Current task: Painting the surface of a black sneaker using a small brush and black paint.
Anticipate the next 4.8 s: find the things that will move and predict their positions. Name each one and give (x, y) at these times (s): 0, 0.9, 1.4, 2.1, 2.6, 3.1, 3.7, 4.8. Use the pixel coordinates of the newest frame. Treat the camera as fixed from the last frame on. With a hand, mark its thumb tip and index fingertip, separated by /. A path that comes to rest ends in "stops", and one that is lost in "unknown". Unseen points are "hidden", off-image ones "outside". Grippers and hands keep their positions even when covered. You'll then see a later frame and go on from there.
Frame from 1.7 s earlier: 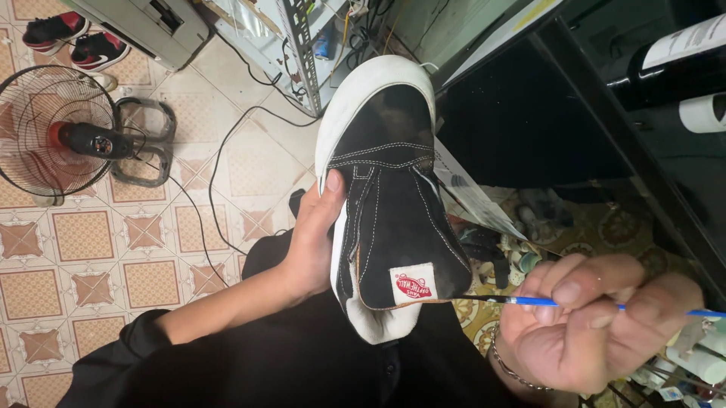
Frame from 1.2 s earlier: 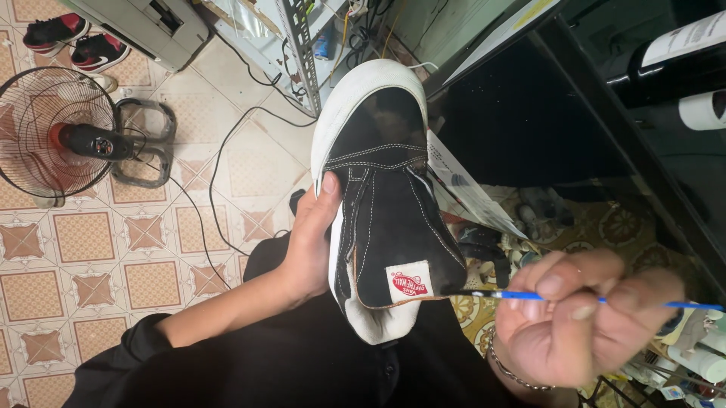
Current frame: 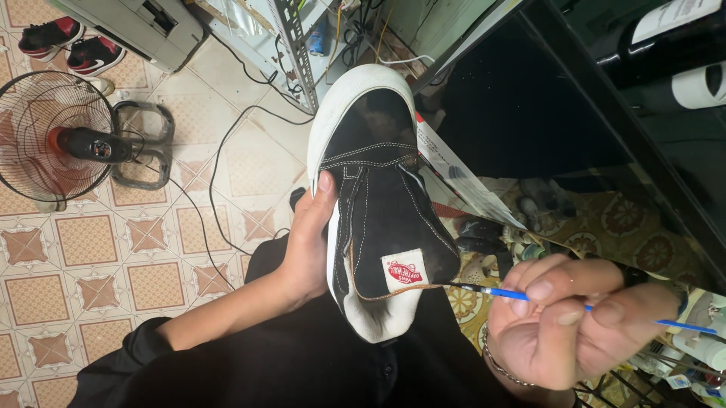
small blue paintbrush: (583, 307) (581, 314) (574, 338) (596, 352) outside outside outside (584, 288)
left hand: (322, 172)/(373, 168) (323, 172)/(370, 167) (323, 172)/(369, 168) (327, 173)/(374, 172) (331, 160)/(383, 171) (330, 159)/(387, 174) (336, 158)/(387, 171) (335, 167)/(379, 162)
right hand: (566, 296)/(610, 295) (558, 303)/(604, 308) (553, 319)/(599, 332) (577, 329)/(618, 336) outside outside outside (588, 283)/(616, 271)

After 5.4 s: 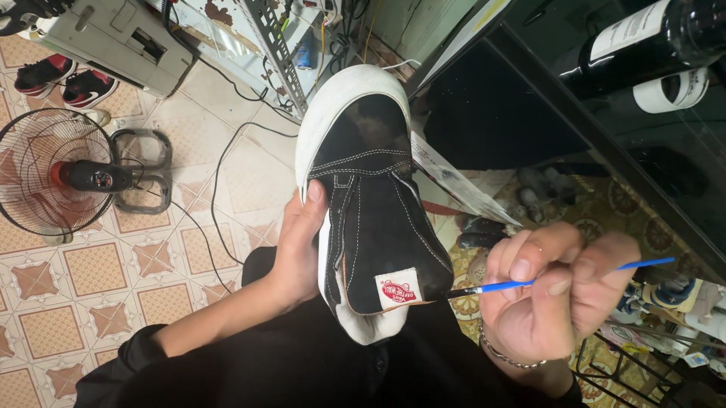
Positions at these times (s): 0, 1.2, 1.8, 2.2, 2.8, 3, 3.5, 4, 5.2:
black sneaker with white sole: (368, 204) (370, 202) (358, 209) (351, 210) (349, 211) (353, 209) (364, 213) (366, 203) (366, 198)
small blue paintbrush: (554, 279) (560, 274) outside outside outside outside outside (557, 255) (556, 252)
left hand: (314, 183)/(355, 169) (319, 183)/(362, 185) (309, 174)/(361, 180) (308, 175)/(359, 186) (303, 178)/(350, 181) (306, 177)/(353, 180) (310, 176)/(362, 181) (316, 179)/(360, 173) (314, 178)/(359, 173)
right hand: (556, 272)/(584, 258) (551, 264)/(585, 256) outside outside outside outside outside (552, 241)/(572, 237) (549, 242)/(569, 234)

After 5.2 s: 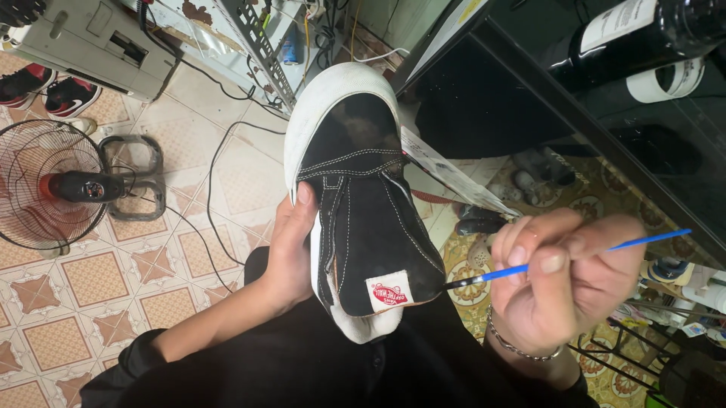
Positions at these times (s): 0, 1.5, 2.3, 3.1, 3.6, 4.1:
black sneaker with white sole: (358, 203) (364, 205) (352, 218) (356, 220) (369, 224) (367, 224)
small blue paintbrush: (564, 260) (648, 288) outside outside (550, 248) (521, 245)
left hand: (302, 185)/(351, 176) (307, 179)/(360, 180) (298, 187)/(358, 189) (297, 186)/(355, 184) (307, 201)/(358, 183) (308, 202)/(363, 186)
right hand: (556, 250)/(578, 239) (677, 282)/(687, 246) outside outside (559, 242)/(563, 236) (521, 241)/(532, 228)

